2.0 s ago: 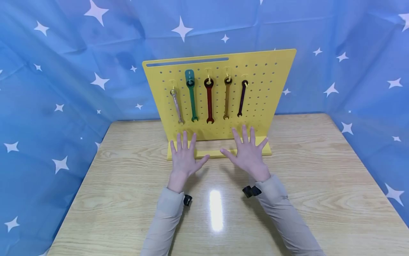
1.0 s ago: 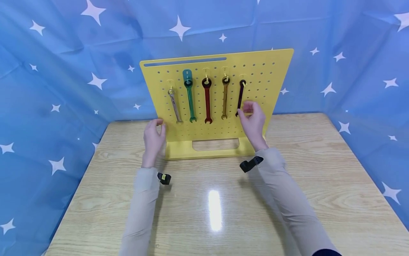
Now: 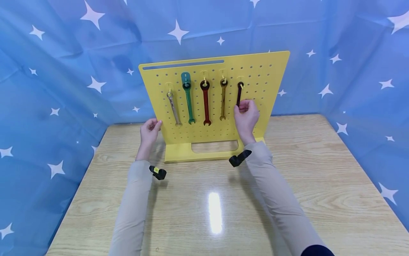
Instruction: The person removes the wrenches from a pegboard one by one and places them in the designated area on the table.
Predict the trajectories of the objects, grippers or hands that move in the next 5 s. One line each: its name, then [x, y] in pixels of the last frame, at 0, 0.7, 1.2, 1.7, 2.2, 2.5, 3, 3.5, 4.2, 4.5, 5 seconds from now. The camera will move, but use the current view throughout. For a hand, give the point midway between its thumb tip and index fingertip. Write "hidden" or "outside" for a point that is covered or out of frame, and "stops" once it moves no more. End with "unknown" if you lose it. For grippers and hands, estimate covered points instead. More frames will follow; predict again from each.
purple wrench: [238, 99] [240, 102] [240, 106] [242, 111] [246, 108] [247, 104] [257, 117] [271, 138] [284, 165] [289, 172] [287, 178]
right hand: [244, 104] [244, 108] [245, 112] [244, 116] [250, 110] [251, 106] [261, 120] [277, 142] [289, 168] [294, 175] [292, 181]

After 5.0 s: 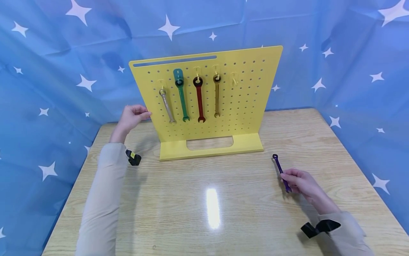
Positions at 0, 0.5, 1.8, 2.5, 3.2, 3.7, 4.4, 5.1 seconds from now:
right hand: [286, 176] [285, 178] [289, 177] [267, 146] [241, 119] [227, 107] [217, 101] [219, 105]

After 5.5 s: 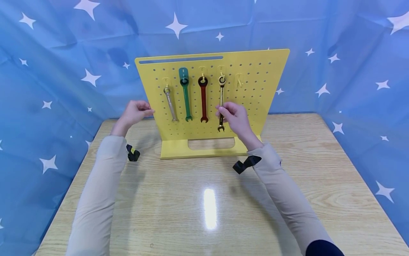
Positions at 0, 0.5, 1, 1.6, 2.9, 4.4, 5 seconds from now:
gold wrench: [222, 103] [223, 105] [223, 104] [228, 96] [257, 128] [292, 165] [295, 173]
right hand: [223, 109] [223, 109] [222, 104] [227, 97] [257, 129] [293, 166] [296, 174]

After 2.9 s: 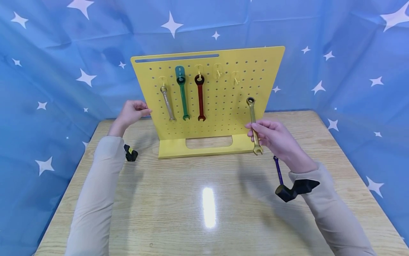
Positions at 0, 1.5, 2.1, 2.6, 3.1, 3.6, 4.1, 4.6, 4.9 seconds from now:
gold wrench: [254, 126] [289, 162] [292, 170] [291, 171] stops
right hand: [254, 126] [290, 163] [293, 170] [293, 172] [296, 175] [295, 177] [295, 176] [296, 176] [296, 167]

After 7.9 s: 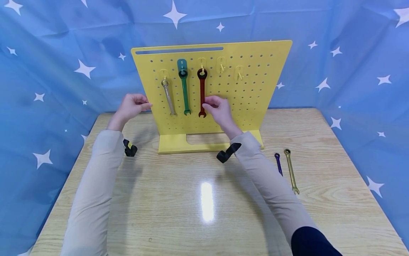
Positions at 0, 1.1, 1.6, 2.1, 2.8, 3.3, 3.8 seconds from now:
red wrench: [203, 93] [205, 103] [206, 100] [211, 97] [230, 114] [248, 124] [268, 134]
right hand: [207, 102] [210, 113] [211, 107] [217, 107] [237, 123] [254, 132] [274, 141]

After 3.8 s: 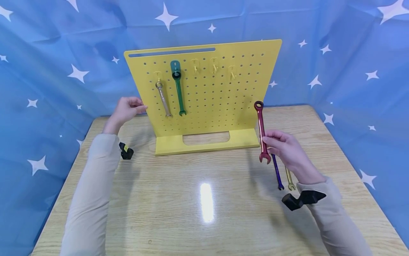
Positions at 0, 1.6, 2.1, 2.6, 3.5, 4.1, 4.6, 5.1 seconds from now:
red wrench: [262, 132] [300, 159] [299, 163] [299, 167] stops
right hand: [268, 138] [306, 163] unknown

